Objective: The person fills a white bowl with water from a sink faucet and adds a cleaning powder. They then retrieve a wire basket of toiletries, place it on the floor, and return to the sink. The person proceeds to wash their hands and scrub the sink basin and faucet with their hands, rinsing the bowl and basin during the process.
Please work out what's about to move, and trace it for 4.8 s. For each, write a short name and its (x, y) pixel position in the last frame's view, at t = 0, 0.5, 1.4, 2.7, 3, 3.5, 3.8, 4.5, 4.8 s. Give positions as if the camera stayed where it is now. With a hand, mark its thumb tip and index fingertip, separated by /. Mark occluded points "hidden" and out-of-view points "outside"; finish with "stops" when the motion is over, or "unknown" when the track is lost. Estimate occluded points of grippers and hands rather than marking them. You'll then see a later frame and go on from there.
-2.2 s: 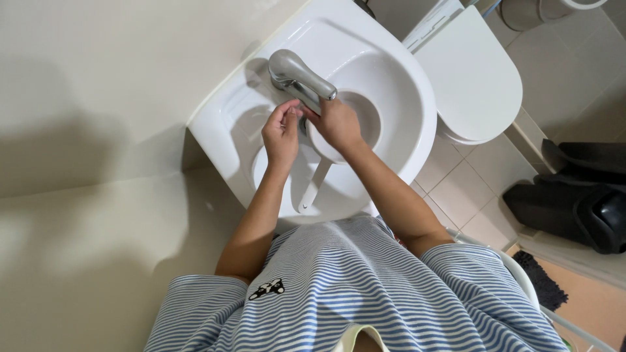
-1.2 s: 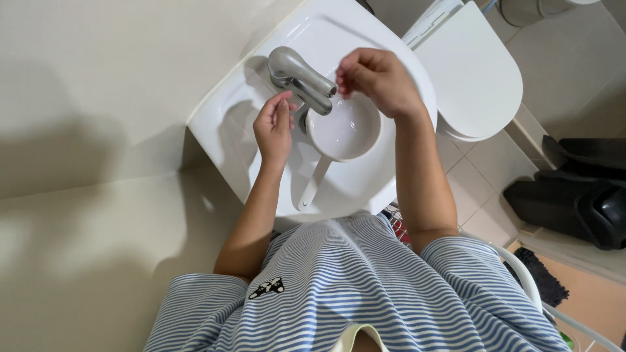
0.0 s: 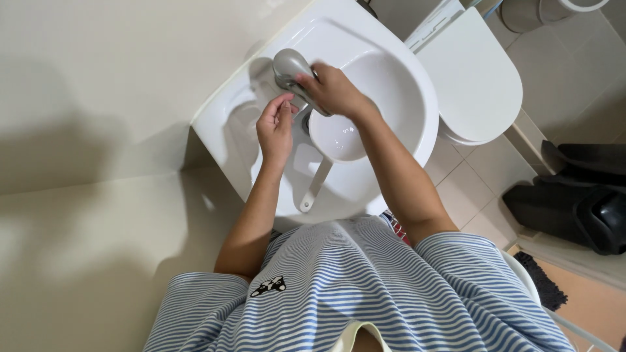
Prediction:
left hand: (287, 103)/(292, 95) (301, 111)/(306, 105) (300, 116)/(307, 112) (283, 101)/(291, 93) (291, 105)/(299, 100) (310, 120)/(319, 116) (317, 128)/(324, 125) (294, 105)/(301, 99) (274, 94)/(279, 85)
right hand: (297, 75)/(310, 81) (316, 74)/(320, 102) (346, 111)/(347, 123) (285, 74)/(306, 86) (301, 86)/(307, 104) (309, 79)/(317, 104) (340, 112)/(340, 120) (344, 86)/(339, 99) (301, 93)/(285, 85)

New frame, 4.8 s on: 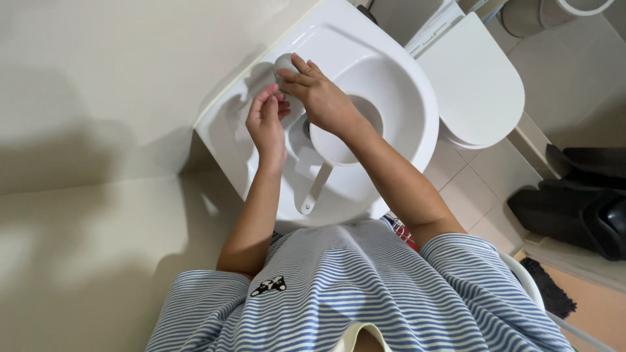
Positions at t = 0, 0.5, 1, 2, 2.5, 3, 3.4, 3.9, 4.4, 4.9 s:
left hand: (271, 96)/(276, 87) (270, 105)/(275, 96) (278, 109)/(284, 103) (283, 113)/(289, 107) (291, 119)/(297, 114) (317, 134)/(323, 132) (319, 139)/(320, 131) (312, 127)/(326, 126) (298, 86)/(304, 72) (279, 63)/(280, 48)
right hand: (297, 94)/(281, 87) (268, 67)/(287, 67) (289, 85)/(299, 64) (311, 100)/(308, 88) (314, 108)/(307, 112) (329, 90)/(325, 115) (345, 123)/(349, 131) (340, 107)/(335, 125) (310, 98)/(304, 78) (293, 72)/(296, 66)

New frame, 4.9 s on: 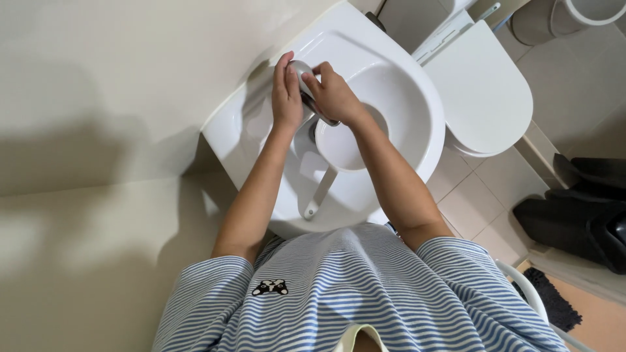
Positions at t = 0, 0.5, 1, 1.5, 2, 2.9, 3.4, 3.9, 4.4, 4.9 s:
left hand: (291, 67)/(292, 52) (324, 119)/(313, 93) (329, 134)/(321, 104) (341, 146)/(322, 115) (342, 149)/(340, 136) (365, 118)/(367, 118) (305, 36)/(315, 36) (287, 52)/(298, 57) (297, 56)/(301, 57) (297, 55)/(303, 60)
right hand: (305, 77)/(308, 71) (322, 97)/(314, 98) (328, 100)/(321, 93) (320, 107)/(315, 109) (348, 127)/(349, 129) (374, 93)/(367, 105) (320, 28)/(315, 37) (325, 74)/(330, 47) (314, 61)/(325, 26) (321, 86)/(314, 59)

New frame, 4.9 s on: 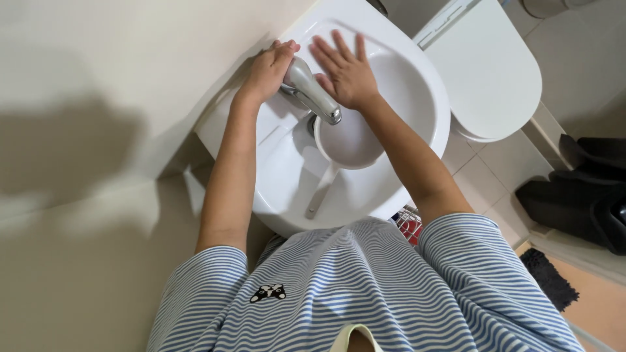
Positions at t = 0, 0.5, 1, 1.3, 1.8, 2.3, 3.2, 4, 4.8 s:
left hand: (290, 44)/(297, 48) (293, 48)/(295, 46) (294, 47)/(294, 46) (292, 44)/(292, 62) (291, 44)/(302, 54) (290, 48)/(298, 50) (295, 54)/(297, 47) (294, 58)/(295, 50) (304, 56)/(308, 43)
right hand: (317, 76)/(309, 47) (324, 54)/(330, 21) (348, 33)/(376, 7) (403, 62)/(428, 48) (302, 88)/(296, 61) (323, 101)/(317, 72) (331, 55)/(320, 63) (321, 50)/(323, 17) (335, 25)/outside

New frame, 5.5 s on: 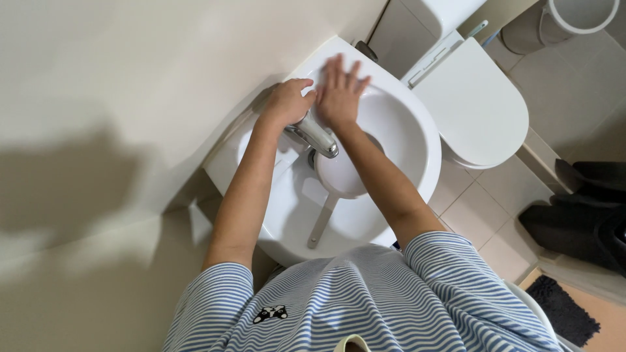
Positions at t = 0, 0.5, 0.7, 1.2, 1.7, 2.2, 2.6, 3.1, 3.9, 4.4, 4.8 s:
left hand: (314, 92)/(309, 82) (316, 94)/(310, 85) (315, 95)/(311, 86) (311, 92)/(311, 85) (326, 109)/(323, 111) (337, 117)/(335, 113) (331, 119)/(335, 114) (331, 118)/(336, 114) (336, 116)/(338, 112) stops
right hand: (324, 83)/(344, 59) (324, 72)/(356, 42) (323, 74)/(342, 46) (340, 111)/(344, 85) (346, 149)/(350, 151) (349, 89)/(343, 90) (356, 95)/(373, 71) (336, 100)/(344, 71) (341, 119)/(340, 93) (352, 157)/(355, 160) (384, 87)/(373, 93)

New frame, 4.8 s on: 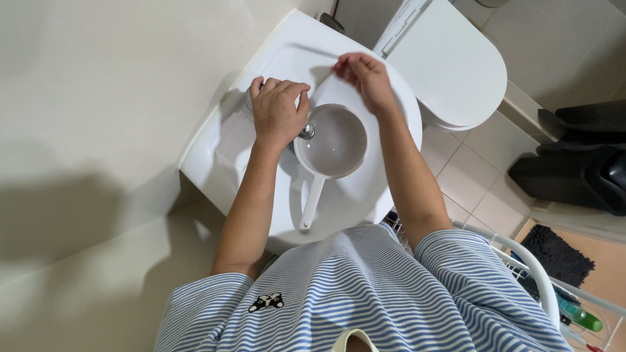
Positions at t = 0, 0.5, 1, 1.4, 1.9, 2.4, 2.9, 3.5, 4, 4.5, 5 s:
left hand: (303, 95)/(307, 91) (305, 97)/(307, 94) (369, 134)/(367, 128) (340, 162)/(341, 153) (332, 159)/(335, 151) (336, 166)/(340, 160) (334, 169)/(338, 163) (320, 165)/(321, 159) (323, 162)/(327, 156) (333, 164)/(338, 158) (317, 167)/(316, 157)
right hand: (351, 58)/(340, 66) (387, 96)/(392, 65) (335, 84)/(331, 50) (372, 74)/(394, 63) (284, 101)/(271, 77) (274, 95)/(258, 66) (385, 100)/(398, 76) (318, 143)/(324, 146) (353, 120)/(350, 129) (372, 160)/(372, 138) (353, 151)/(359, 127)

